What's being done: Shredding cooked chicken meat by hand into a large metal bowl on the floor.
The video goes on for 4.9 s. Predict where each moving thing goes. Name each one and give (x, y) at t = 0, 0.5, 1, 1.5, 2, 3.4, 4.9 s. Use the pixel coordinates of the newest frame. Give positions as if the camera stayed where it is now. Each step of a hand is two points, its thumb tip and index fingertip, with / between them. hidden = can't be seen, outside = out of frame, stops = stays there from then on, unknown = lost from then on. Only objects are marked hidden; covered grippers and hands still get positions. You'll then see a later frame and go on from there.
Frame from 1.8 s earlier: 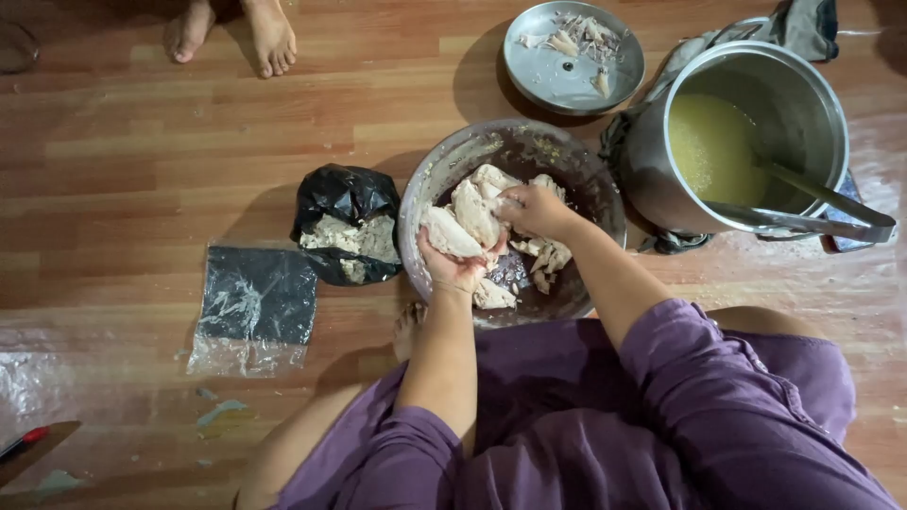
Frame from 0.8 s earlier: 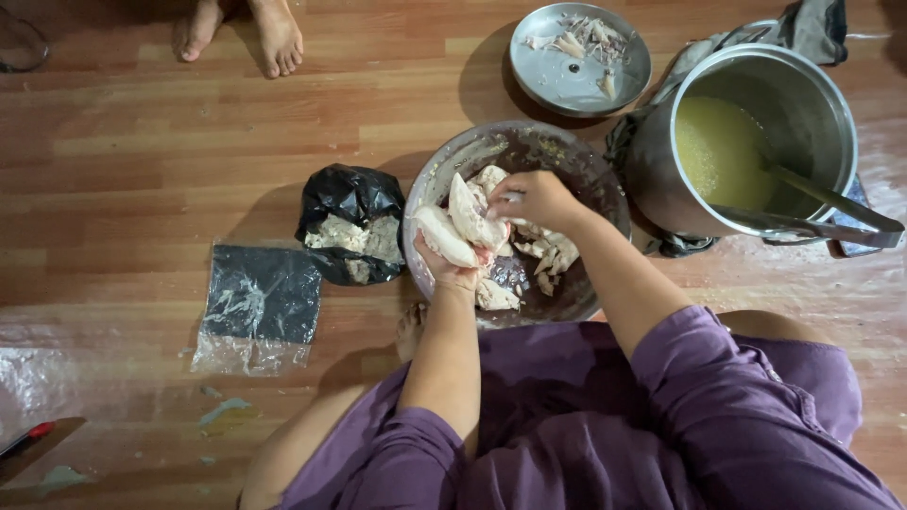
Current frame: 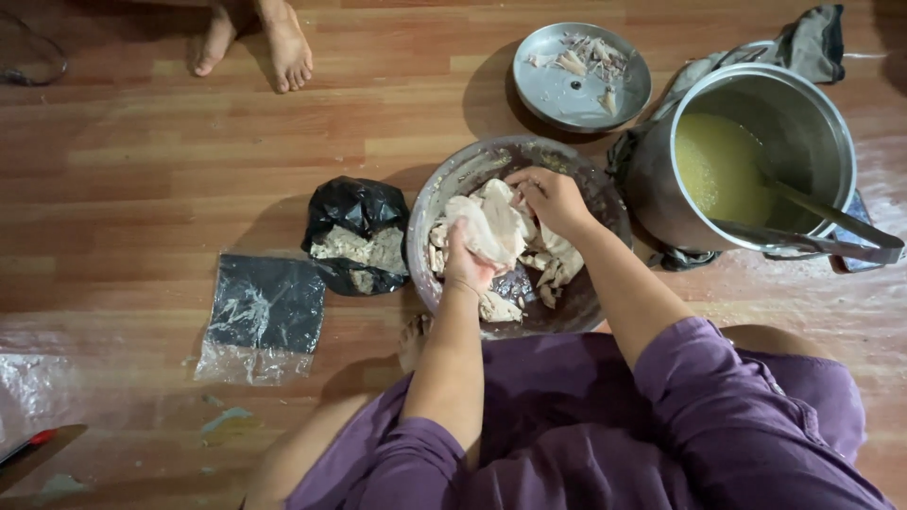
round metal lid with chicken bones: (581, 76) (581, 76) (581, 76) (581, 76) (579, 68) (810, 149) (779, 152)
large piece of cooked chicken: (486, 231) (486, 222) (485, 221) (449, 232) (447, 224) (486, 248) hidden
left hand: (459, 216)/(478, 213) (483, 229)/(473, 221) (473, 211)/(464, 215) (427, 221)/(464, 233) (426, 210)/(456, 232) (467, 254)/(465, 249) (464, 260)/(461, 252)
right hand: (525, 189)/(507, 188) (495, 208)/(500, 203) (498, 204)/(497, 201) (631, 42)/(636, 50) (601, 104)/(608, 121) (862, 214)/(846, 214) (803, 216)/(807, 237)

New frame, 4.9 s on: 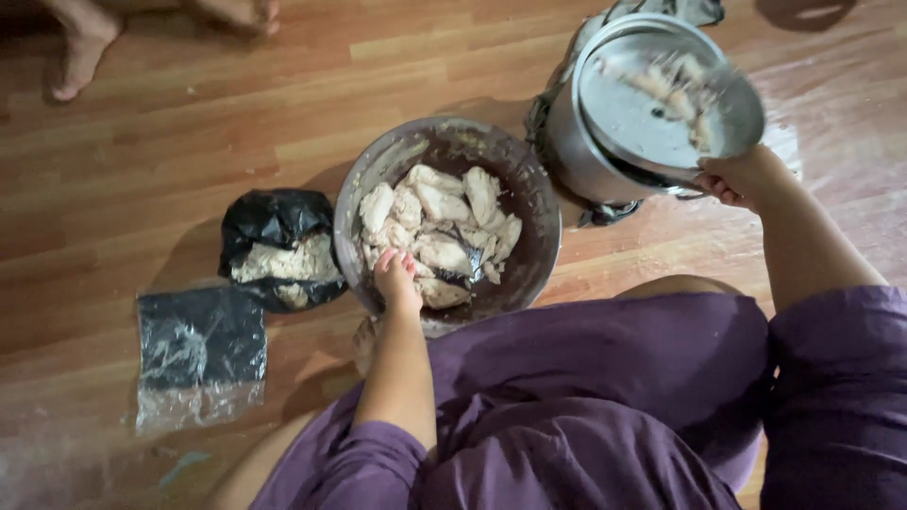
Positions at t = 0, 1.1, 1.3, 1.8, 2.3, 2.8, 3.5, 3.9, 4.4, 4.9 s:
handful of cooked chicken meat: hidden hidden hidden (438, 206) (419, 198) (399, 228) (404, 215) (387, 253) stops
left hand: (397, 257)/(393, 249) (402, 256)/(391, 250) (410, 245)/(398, 239) (425, 185)/(453, 199) (405, 190)/(382, 193) (396, 227)/(377, 216) (380, 214)/(373, 213) (386, 243)/(356, 249) (397, 266)/(370, 253) (399, 265)/(374, 253)
right hand: (700, 160)/(707, 179) (444, 254)/(436, 234) (454, 231)/(436, 205) (448, 225)/(442, 176) (432, 216)/(431, 175) (422, 251)/(407, 204) (423, 197)/(425, 176) (477, 231)/(471, 217) (461, 255)/(455, 226) (463, 280)/(437, 259)

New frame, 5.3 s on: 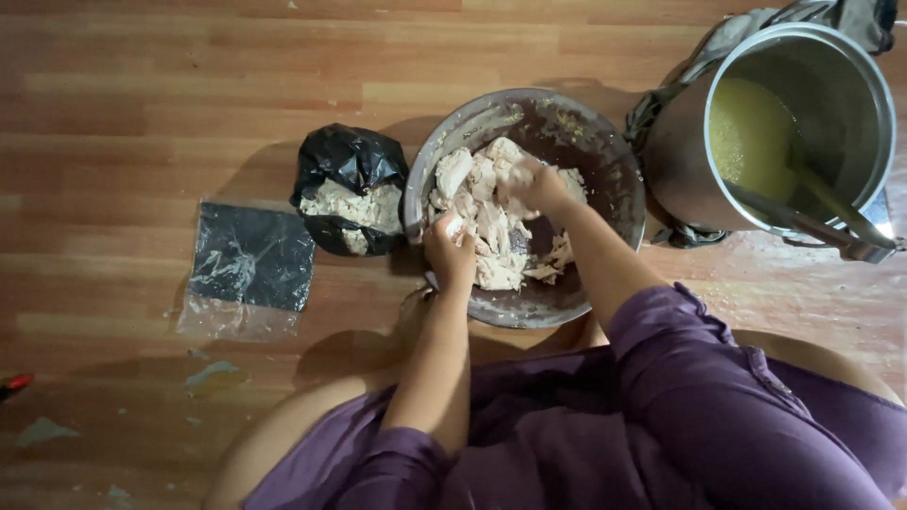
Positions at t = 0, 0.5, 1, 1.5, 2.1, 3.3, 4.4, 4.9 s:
handful of cooked chicken meat: (455, 225) (459, 221) (458, 222) (456, 222) (493, 204) (473, 236) stops
left hand: (468, 235)/(451, 218) (470, 231)/(452, 214) (469, 229)/(455, 213) (463, 229)/(451, 215) (481, 199)/(466, 196) (483, 230)/(471, 232) stops
right hand: (503, 201)/(512, 176) (539, 274)/(537, 256) (550, 184)/(556, 175) (505, 258)/(500, 236) (495, 210)/(496, 184) (546, 253)/(543, 248) (557, 268)/(550, 256) (535, 289)/(534, 284)

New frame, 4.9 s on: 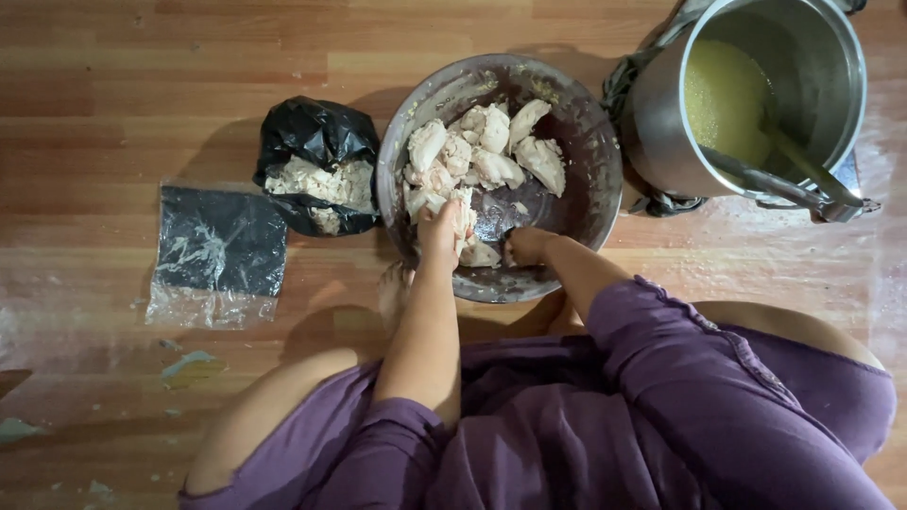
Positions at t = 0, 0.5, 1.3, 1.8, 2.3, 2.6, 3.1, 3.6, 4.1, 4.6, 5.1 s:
handful of cooked chicken meat: (449, 208) (449, 210) (464, 204) (465, 193) (456, 188) (459, 190) (480, 164) (513, 172) (497, 168) (494, 168) (489, 168)
left hand: (459, 203)/(443, 203) (460, 203)/(442, 203) (469, 195)/(455, 201) (454, 178)/(444, 179) (451, 167)/(448, 173) (455, 169)/(450, 174) (470, 162)/(462, 160) (504, 163)/(497, 154) (484, 159)/(470, 125) (503, 168)/(478, 148) (509, 175)/(485, 148)
right hand: (513, 261)/(512, 256) (525, 218)/(537, 215) (524, 214)/(527, 209) (533, 208)/(535, 203) (475, 225)/(476, 201) (488, 213)/(497, 203) (543, 188)/(544, 171) (529, 196)/(544, 154) (528, 180)/(525, 151) (558, 157)/(557, 144) (542, 160)/(538, 155)

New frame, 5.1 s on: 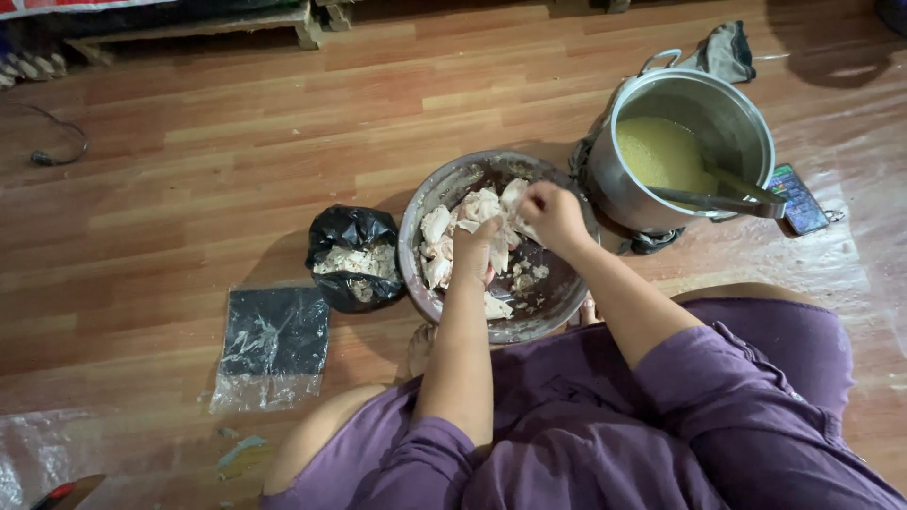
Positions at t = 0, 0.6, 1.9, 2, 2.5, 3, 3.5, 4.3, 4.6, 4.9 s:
handful of cooked chicken meat: (485, 221) (489, 220) (467, 232) (461, 232) (446, 245) (448, 239) (497, 233) (488, 228) stops
left hand: (500, 223)/(480, 208) (496, 220)/(477, 225) (467, 218)/(465, 224) (459, 216)/(464, 219) (439, 228)/(441, 238) (443, 225)/(429, 233) (518, 220)/(495, 216) (495, 232)/(471, 228) (503, 223)/(476, 223) (494, 229)/(472, 220)
right hand: (521, 206)/(518, 204) (526, 210)/(516, 197) (531, 256)/(533, 249) (538, 260)/(535, 254) (491, 273)/(494, 265) (493, 266)/(499, 258) (516, 206)/(514, 189) (518, 224)/(512, 215) (510, 224)/(509, 216) (513, 225)/(504, 217)

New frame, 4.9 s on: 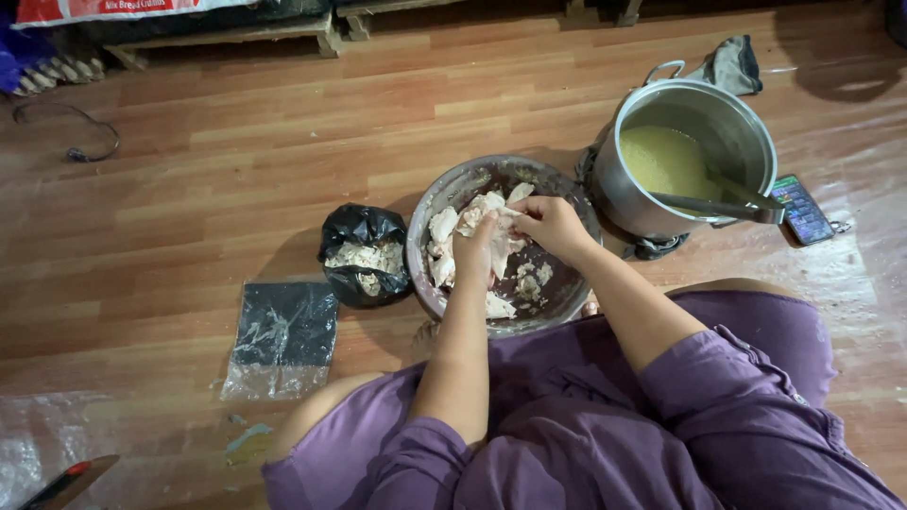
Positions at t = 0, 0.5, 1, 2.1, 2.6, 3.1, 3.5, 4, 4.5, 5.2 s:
handful of cooked chicken meat: (489, 222) (493, 225) (493, 225) (508, 240) (499, 225) (500, 230) (497, 222) stops
left hand: (498, 225)/(478, 216) (494, 225)/(480, 225) (493, 227)/(484, 222) (509, 233)/(515, 219) (492, 224)/(499, 231) (497, 228)/(497, 222) (516, 238)/(487, 211) (505, 236)/(486, 218) (501, 233)/(482, 217) (506, 228)/(467, 215)
right hand: (516, 221)/(508, 213) (521, 216)/(519, 215) (523, 212)/(516, 205) (513, 223)/(513, 218) (527, 216)/(504, 201) (527, 208)/(532, 209) (524, 221)/(530, 227) (524, 214)/(525, 216) (521, 221)/(518, 220) (539, 199)/(531, 196)

